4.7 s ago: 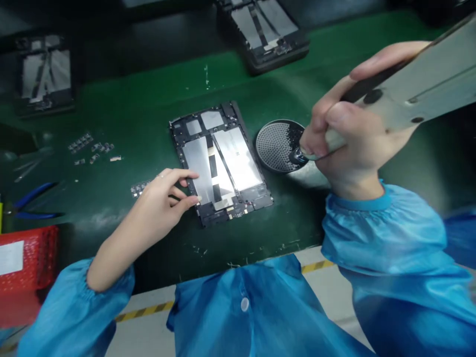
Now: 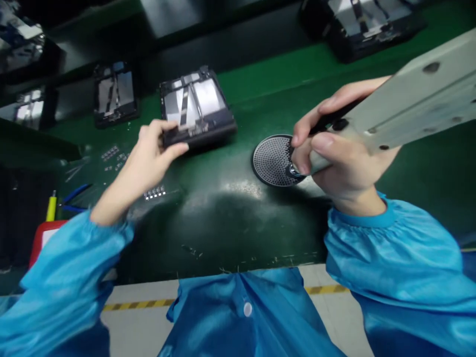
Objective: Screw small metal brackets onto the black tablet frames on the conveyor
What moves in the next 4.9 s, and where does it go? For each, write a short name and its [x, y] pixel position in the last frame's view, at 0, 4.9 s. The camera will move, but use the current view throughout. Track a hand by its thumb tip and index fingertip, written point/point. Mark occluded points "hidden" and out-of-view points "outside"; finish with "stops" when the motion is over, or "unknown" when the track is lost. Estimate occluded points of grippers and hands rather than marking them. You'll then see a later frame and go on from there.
left hand: [186, 147]/[175, 125] [200, 199]/[191, 184]

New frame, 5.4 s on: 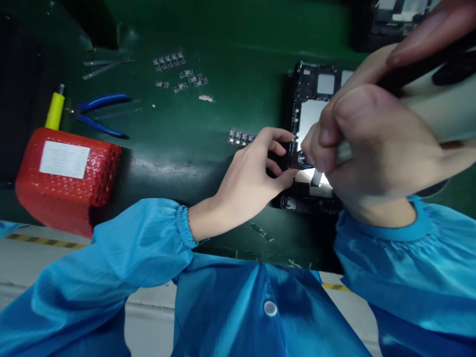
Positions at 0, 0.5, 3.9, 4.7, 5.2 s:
black tablet frame: [318, 129] [318, 129] [318, 129] outside outside
black tablet frame: [394, 18] [394, 18] [394, 18] [394, 18] outside
left hand: [290, 172]/[290, 145] [285, 171]/[290, 155] [295, 171]/[299, 166] [304, 49]/[321, 2] outside

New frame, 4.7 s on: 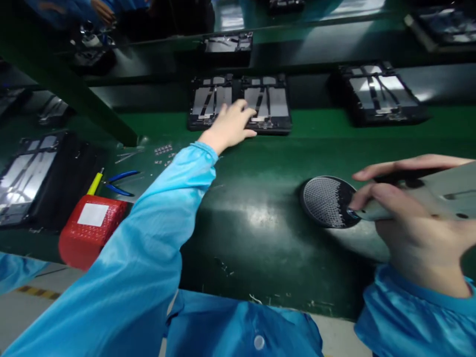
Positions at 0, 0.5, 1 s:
grey electric screwdriver: [431, 196] [467, 198] [452, 202]
black tablet frame: [266, 104] [277, 105] [277, 105]
black tablet frame: [210, 102] [215, 95] [289, 159]
left hand: [246, 133]/[250, 112] [196, 88]/[183, 88] [231, 199]/[235, 187]
right hand: [362, 195]/[398, 171] [403, 187]/[439, 174] [394, 192]/[427, 176]

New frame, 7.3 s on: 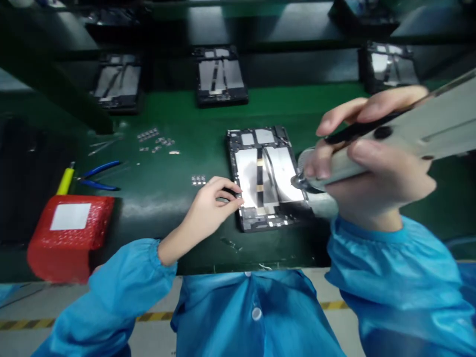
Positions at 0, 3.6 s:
left hand: [244, 201]/[239, 194] [266, 223]/[271, 194]

